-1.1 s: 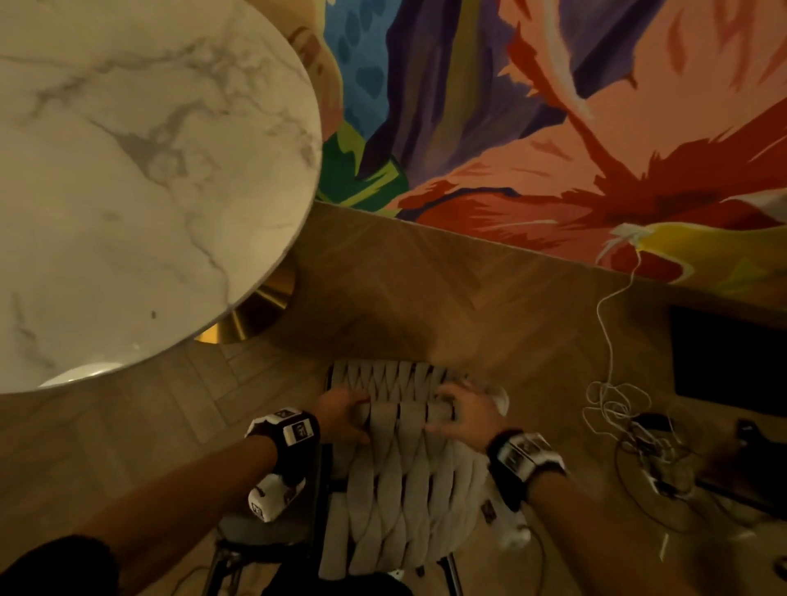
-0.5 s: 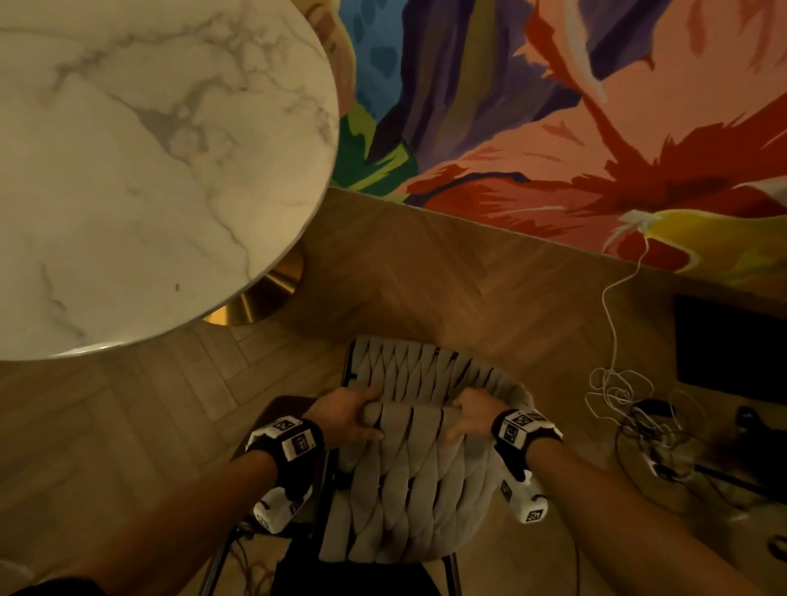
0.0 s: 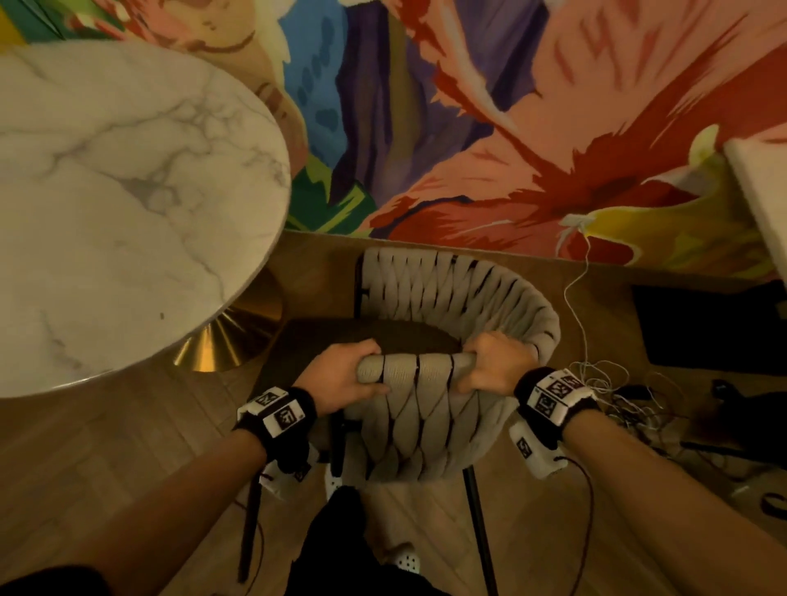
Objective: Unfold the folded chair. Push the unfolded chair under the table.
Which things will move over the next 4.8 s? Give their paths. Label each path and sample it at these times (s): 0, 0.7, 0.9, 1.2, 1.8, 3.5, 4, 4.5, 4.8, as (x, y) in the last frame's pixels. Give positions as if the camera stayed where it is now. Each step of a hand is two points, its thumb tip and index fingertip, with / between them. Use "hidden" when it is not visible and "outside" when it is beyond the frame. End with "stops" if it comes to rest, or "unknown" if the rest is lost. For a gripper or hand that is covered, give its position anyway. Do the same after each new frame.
gray chair with woven backrest: (400, 366) (425, 437) (416, 459) (421, 481) (415, 466) (393, 252) (387, 248) (382, 245) (378, 243)
left hand: (390, 391)/(382, 369) (341, 567)/(337, 567) outside outside outside (252, 404)/(258, 410) unknown
right hand: (452, 390)/(467, 372) outside/(449, 570) outside outside outside (475, 329)/(471, 339) unknown

